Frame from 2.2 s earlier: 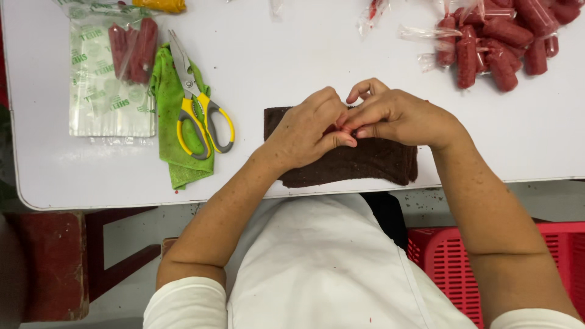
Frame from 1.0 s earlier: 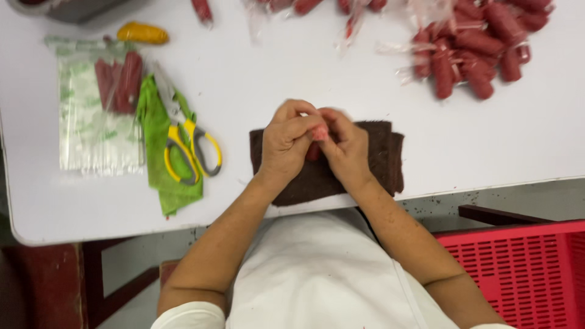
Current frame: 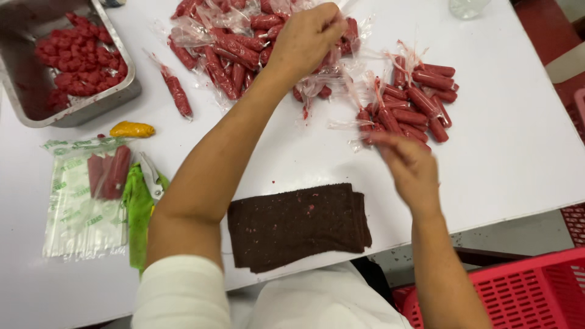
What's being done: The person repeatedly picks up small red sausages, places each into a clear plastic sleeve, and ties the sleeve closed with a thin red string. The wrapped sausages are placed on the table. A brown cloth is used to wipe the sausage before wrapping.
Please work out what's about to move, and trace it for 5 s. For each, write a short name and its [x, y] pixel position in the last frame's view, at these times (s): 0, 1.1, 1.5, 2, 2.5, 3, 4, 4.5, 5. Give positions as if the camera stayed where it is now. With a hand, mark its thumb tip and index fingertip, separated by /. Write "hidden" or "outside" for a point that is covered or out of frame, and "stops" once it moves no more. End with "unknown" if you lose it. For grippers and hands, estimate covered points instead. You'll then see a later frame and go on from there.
red sausage in clear sleeve: [347, 32] [265, 232] [239, 236] [137, 234] [63, 194] [219, 222] [279, 192] [274, 220] [272, 228]
left hand: [340, 23]/[330, 37] [275, 217]/[278, 233] [249, 242]/[236, 241] [165, 246]/[170, 197] [106, 196]/[114, 189] [216, 234]/[226, 238] [304, 210]/[313, 226] [290, 231]/[299, 198] [289, 231]/[277, 223]
right hand: [380, 146]/[371, 137] [282, 205]/[285, 207] [247, 226]/[274, 218] [187, 219]/[200, 201] [81, 147]/[73, 145] [255, 208]/[262, 220] [306, 186]/[306, 185] [298, 228]/[293, 226] [284, 234]/[272, 226]

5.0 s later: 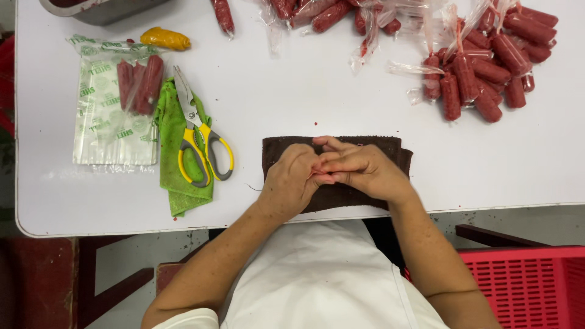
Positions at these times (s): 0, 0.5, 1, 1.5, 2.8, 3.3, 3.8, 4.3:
red sausage in clear sleeve: [322, 169] [331, 148] [341, 155] [423, 102] [428, 112] stops
red sausage in clear sleeve: hidden hidden hidden outside [354, 158] [323, 212] [305, 151] [334, 180]
left hand: [332, 177]/[319, 166] [337, 186]/[333, 160] [362, 146]/[368, 150] outside [358, 144]/[353, 162] [310, 246]/[307, 248] [336, 166]/[343, 179] [340, 169]/[334, 181]
right hand: [327, 179]/[317, 169] [327, 139]/[332, 128] [333, 148]/[325, 152] [412, 100]/[434, 58] [358, 157]/[349, 174] [336, 248]/[327, 256] [335, 146]/[333, 145] [340, 190]/[336, 190]

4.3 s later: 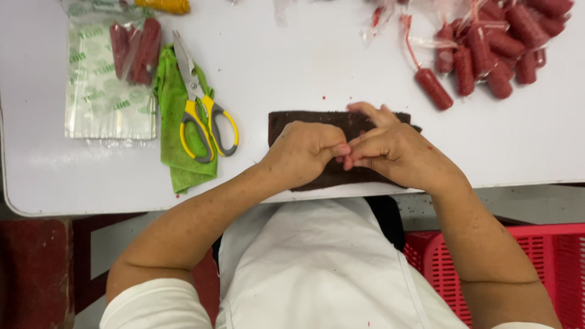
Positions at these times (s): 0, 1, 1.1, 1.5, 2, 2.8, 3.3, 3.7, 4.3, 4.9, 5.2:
red sausage in clear sleeve: [344, 157] [365, 123] [364, 123] [366, 138] [365, 130] [395, 89] stops
red sausage in clear sleeve: hidden hidden hidden hidden hidden outside [352, 99] [358, 119] [302, 170] [307, 113] [345, 144]
left hand: [352, 145]/[345, 157] [371, 137]/[376, 127] [369, 144]/[380, 97] [369, 138]/[376, 132] [379, 123]/[387, 123] outside outside/[368, 37] [413, 68]/[387, 93] [290, 212]/[291, 213] [331, 141]/[336, 152] [347, 138]/[332, 153]
right hand: [350, 167]/[345, 167] [341, 129]/[363, 106] [347, 125]/[364, 106] [342, 118]/[340, 108] [355, 131]/[341, 123] outside [357, 84]/[353, 99] [359, 117]/[359, 131] [306, 204]/[298, 211] [327, 123]/[327, 122] [350, 148]/[347, 154]

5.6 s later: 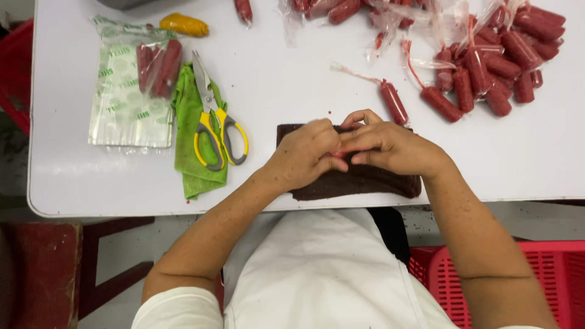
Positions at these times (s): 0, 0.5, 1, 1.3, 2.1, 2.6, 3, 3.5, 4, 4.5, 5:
red sausage in clear sleeve: [340, 150] [328, 152] [330, 150] [348, 151] [435, 76] stops
red sausage in clear sleeve: hidden hidden outside outside [332, 43] [332, 146] [269, 166] [301, 164] [310, 172] [313, 234] [324, 117]
left hand: [348, 169]/[332, 152] [339, 158]/[328, 136] [298, 150]/[291, 68] [351, 136]/[373, 132] [337, 44]/outside [262, 126]/[267, 139] [262, 128]/[250, 60] [286, 101]/[299, 120] [283, 129]/[286, 152] [299, 243]/[290, 243] [338, 145]/[342, 155]
right hand: [350, 163]/[331, 154] [318, 157]/[342, 140] [328, 136]/[320, 136] [344, 144]/[331, 144] [352, 11]/outside [351, 138]/[341, 158] [300, 145]/[294, 151] [306, 146]/[298, 166] [313, 163]/[317, 179] [315, 237]/[308, 244] [333, 132]/[329, 132]

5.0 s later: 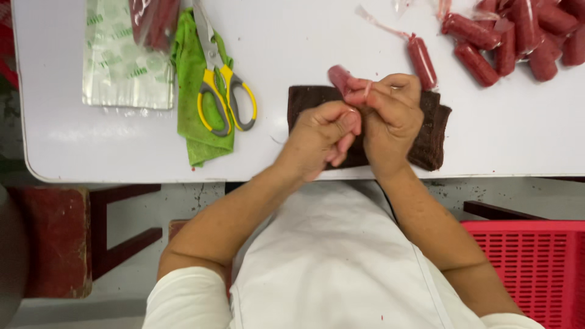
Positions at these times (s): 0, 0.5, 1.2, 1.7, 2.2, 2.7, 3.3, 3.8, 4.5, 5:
red sausage in clear sleeve: [342, 80] [345, 127] [351, 128] [400, 108] [454, 86] stops
red sausage in clear sleeve: hidden hidden hidden outside [361, 105] [338, 163] [342, 87] [354, 126] [370, 111] [470, 26]
left hand: [356, 112]/[359, 124] [363, 151]/[346, 120] [355, 92]/[354, 97] outside [363, 42]/[354, 72] [313, 192]/[315, 198] [360, 114]/[362, 127] [365, 147]/[358, 115] [380, 102]/[386, 99] outside
right hand: [352, 97]/[347, 97] [356, 136]/[346, 131] [349, 97]/[339, 119] outside [375, 107]/[367, 124] [347, 201]/[337, 207] [361, 95]/[357, 98] [360, 133]/[357, 132] [365, 103]/[361, 90] [442, 43]/[434, 41]

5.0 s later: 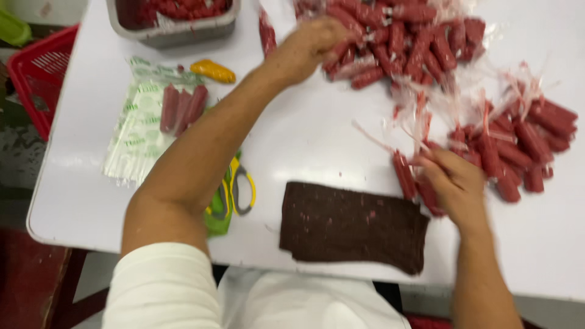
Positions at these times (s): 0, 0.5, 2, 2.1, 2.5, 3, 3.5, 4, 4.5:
red sausage in clear sleeve: [441, 157] [474, 176] stops
red sausage in clear sleeve: [336, 50] [415, 59] [325, 215] [325, 242] [324, 237] [346, 218] [382, 189] [416, 161] [416, 161]
red sausage in clear sleeve: hidden hidden hidden hidden hidden hidden [331, 64] [336, 60] [346, 196]
left hand: [327, 59]/[349, 48] outside [325, 239]/[329, 246] [313, 242]/[315, 237] [338, 260]/[324, 234] [352, 218]/[360, 215] [321, 11]/[331, 1] [335, 81]/[329, 61] [365, 224]/[367, 171]
right hand: [418, 169]/[412, 164] [416, 77]/[422, 30] [330, 240]/[329, 238] [325, 253]/[325, 252] [332, 248]/[323, 245] [336, 209]/[341, 194] [459, 165]/[467, 145] [360, 186]/[351, 176] [361, 193]/[343, 202]

